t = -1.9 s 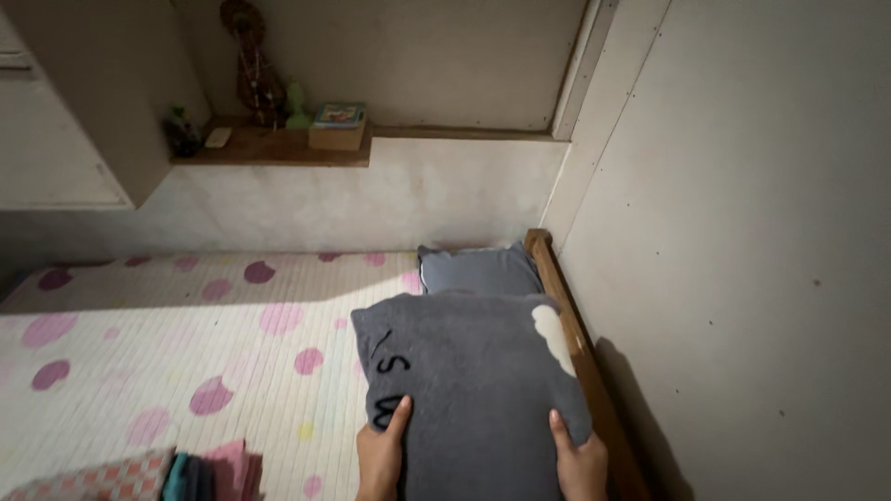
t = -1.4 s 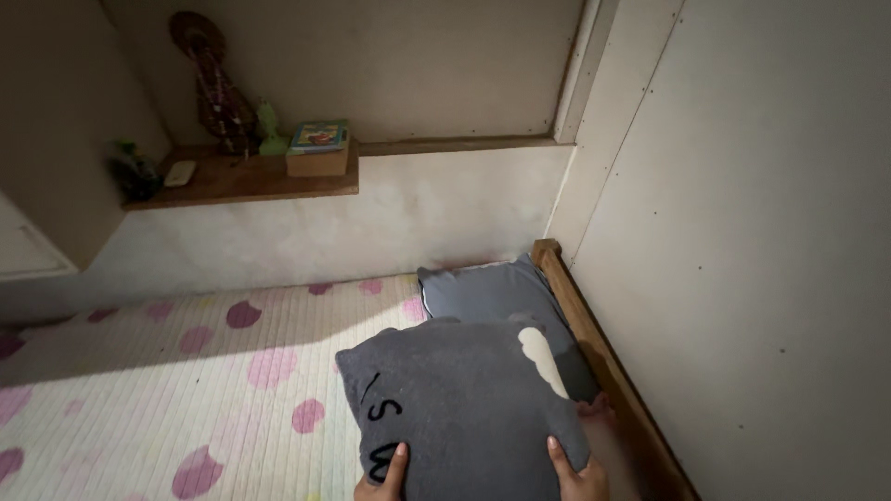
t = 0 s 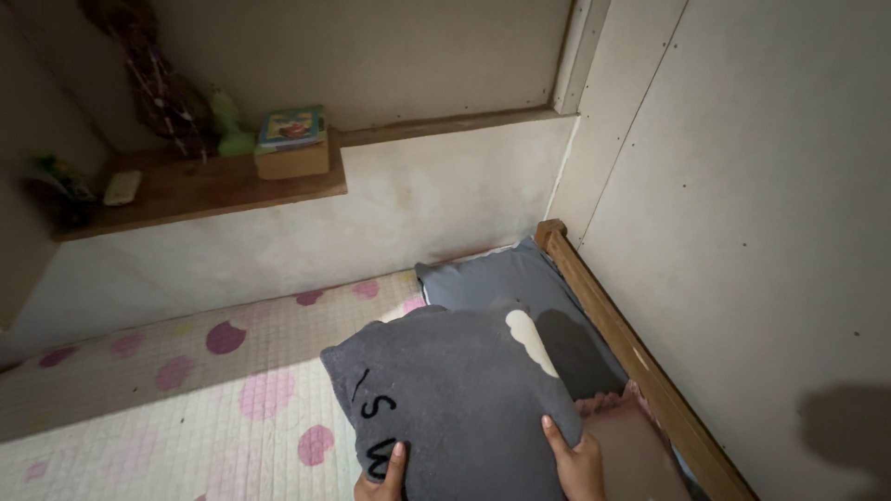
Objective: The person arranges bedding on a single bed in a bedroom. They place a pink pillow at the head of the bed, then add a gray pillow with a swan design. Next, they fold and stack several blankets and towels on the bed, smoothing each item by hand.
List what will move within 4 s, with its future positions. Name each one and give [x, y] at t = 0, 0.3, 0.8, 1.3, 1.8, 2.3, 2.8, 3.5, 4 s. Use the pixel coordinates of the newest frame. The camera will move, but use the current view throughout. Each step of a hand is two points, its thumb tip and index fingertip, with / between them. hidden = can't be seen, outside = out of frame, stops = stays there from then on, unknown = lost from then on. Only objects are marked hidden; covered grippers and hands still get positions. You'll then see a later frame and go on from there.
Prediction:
gray pillow with SWAN lettering: [468, 443] [474, 427] [478, 426] [476, 425] [483, 412] [510, 382] [505, 351] [512, 354] [517, 348]
left hand: [399, 447]/[386, 441] [409, 429]/[397, 426] [415, 432]/[410, 431] [405, 417]/[401, 409] [420, 398]/[419, 400] [446, 342]/[438, 344] [481, 355]/[431, 336] [492, 397]/[451, 370] [513, 388]/[503, 348]
right hand: [547, 420]/[552, 426] [550, 400]/[568, 403] [552, 392]/[562, 395] [538, 399]/[550, 405] [542, 383]/[553, 391] [562, 337]/[576, 344] [543, 340]/[569, 310] [562, 342]/[579, 318] [526, 360]/[532, 329]

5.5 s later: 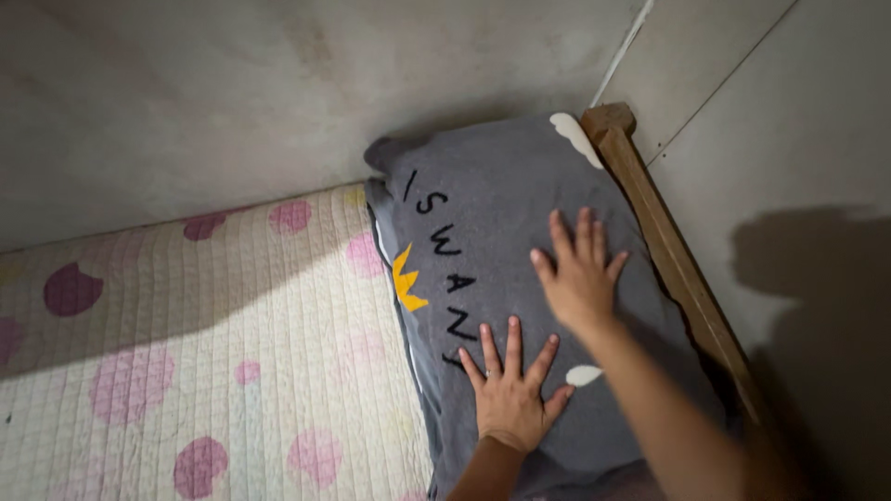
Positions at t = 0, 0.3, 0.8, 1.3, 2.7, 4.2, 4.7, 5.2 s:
left hand: [571, 390]/[553, 336] [495, 344]/[489, 318] [431, 198]/[388, 209] [408, 216]/[368, 184] [517, 276]/[511, 234] [503, 307]/[490, 270] [488, 381]/[428, 354] [473, 381]/[444, 410]
right hand: [530, 257]/[552, 215] [522, 306]/[532, 264] [517, 310]/[527, 268] [517, 311]/[526, 267] [524, 313]/[530, 267] [511, 309]/[516, 266] [582, 315]/[598, 278] [633, 323]/[649, 330]

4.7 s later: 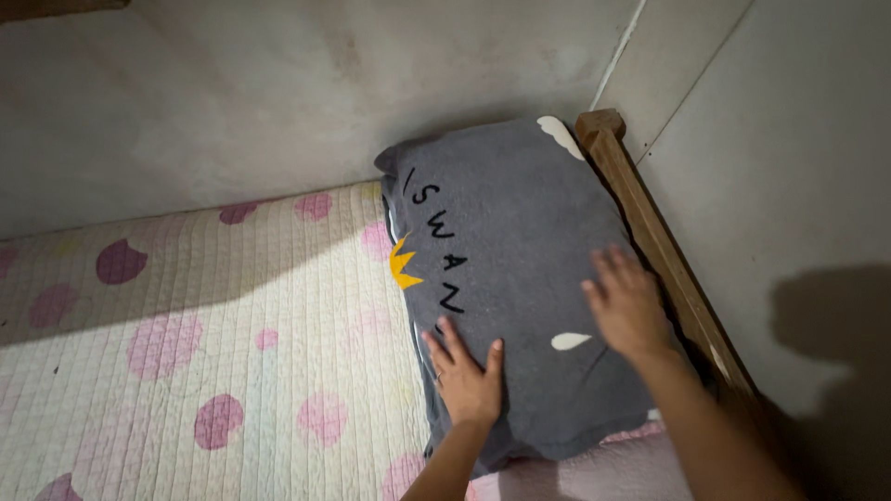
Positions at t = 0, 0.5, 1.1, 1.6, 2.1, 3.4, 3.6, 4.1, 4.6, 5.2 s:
gray pillow with SWAN lettering: [526, 278] [535, 281] [549, 253] stops
left hand: [497, 344]/[442, 319] [483, 348]/[455, 383] [520, 338]/[509, 286] [536, 323]/[510, 289] [557, 228]/[534, 183] [559, 224]/[554, 196] [553, 240]/[551, 206] [502, 316]/[510, 268] [476, 325]/[496, 266] [503, 371]/[485, 285]
right hand: [586, 284]/[602, 252] [638, 299]/[656, 312] [563, 293]/[566, 254] [601, 251]/[632, 223] [553, 156]/[570, 124] [559, 242]/[563, 201] [553, 261]/[565, 219] [496, 320]/[515, 284] [496, 315]/[508, 271] [495, 304]/[504, 261]

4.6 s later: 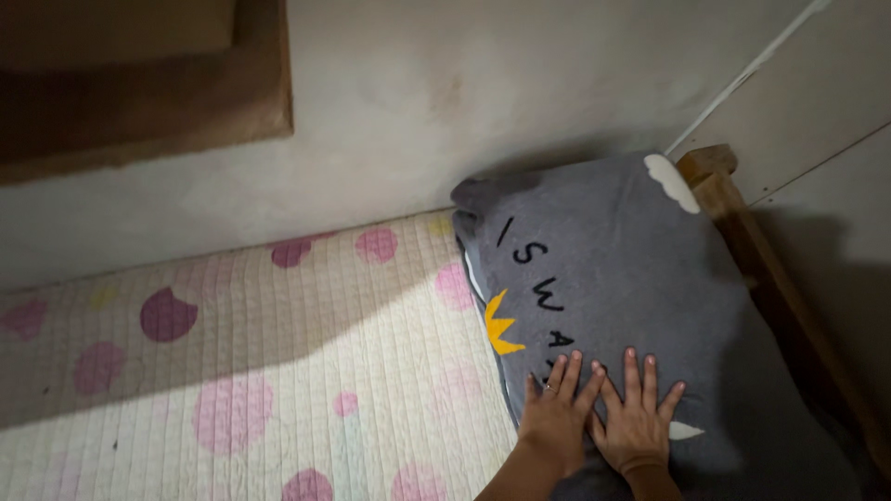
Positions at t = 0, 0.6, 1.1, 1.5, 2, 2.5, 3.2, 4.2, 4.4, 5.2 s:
left hand: [579, 436]/[595, 370] [610, 486]/[578, 383] [604, 485]/[580, 381] [584, 477]/[560, 416] outside outside outside outside outside outside
right hand: [585, 410]/[596, 363] [585, 400]/[597, 357] [586, 397]/[593, 357] [573, 403]/[583, 360] [543, 478]/[561, 438] outside outside outside outside outside

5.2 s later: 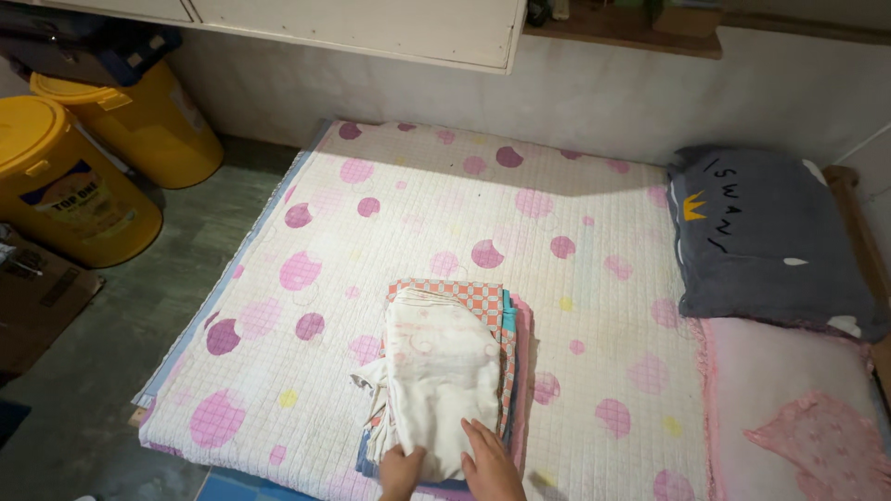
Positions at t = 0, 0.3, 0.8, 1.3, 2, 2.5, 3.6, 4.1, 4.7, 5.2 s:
white cloth with pink floral print: [440, 383] [447, 365] [448, 356] [551, 366] [665, 374] [690, 369] [719, 344] [735, 369] [788, 372] [847, 433]
left hand: [424, 441]/[413, 446] [462, 391]/[434, 355] [512, 322]/[520, 309] [582, 329]/[565, 240] [583, 358]/[583, 335] [567, 306]/[608, 286] [661, 209]/[687, 199] [689, 269]/[709, 264] [727, 280]/[714, 248] outside
right hand: [465, 454]/[466, 418] [466, 442]/[481, 392] [504, 350]/[518, 325] [581, 305]/[574, 278] [823, 277]/[809, 256] outside outside outside outside outside

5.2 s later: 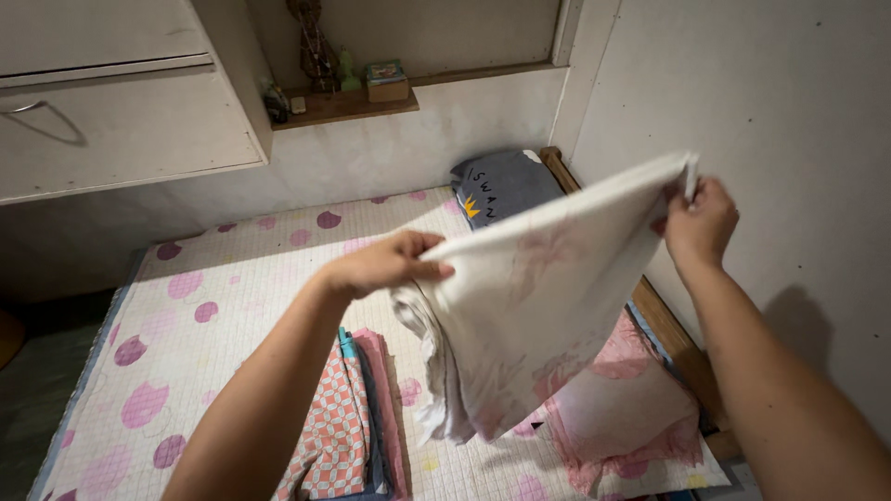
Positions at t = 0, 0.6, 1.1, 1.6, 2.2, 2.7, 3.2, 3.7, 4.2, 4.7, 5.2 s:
white cloth with pink floral print: [529, 303] [474, 353] [478, 339] [512, 322] [526, 316] [516, 355] [532, 395] [536, 405] [529, 411] [534, 344] [563, 352]
left hand: [448, 269]/[457, 264] [477, 307]/[504, 311] [453, 306]/[484, 311] [445, 308]/[471, 322] [436, 284]/[443, 281] [431, 324]/[426, 338] [437, 364]/[445, 374] [449, 411]/[426, 419] [489, 445]/[459, 422] [550, 408]/[526, 397] [620, 398]/[600, 388]
right hand: [672, 191]/[678, 195] [538, 226]/[565, 192] [570, 241]/[547, 244] [613, 213]/[607, 216] [636, 268]/[632, 260] [608, 343]/[613, 314] [612, 376]/[613, 356] [621, 364]/[617, 364] [601, 337]/[613, 330] [554, 268]/[553, 259] [562, 275]/[557, 269]

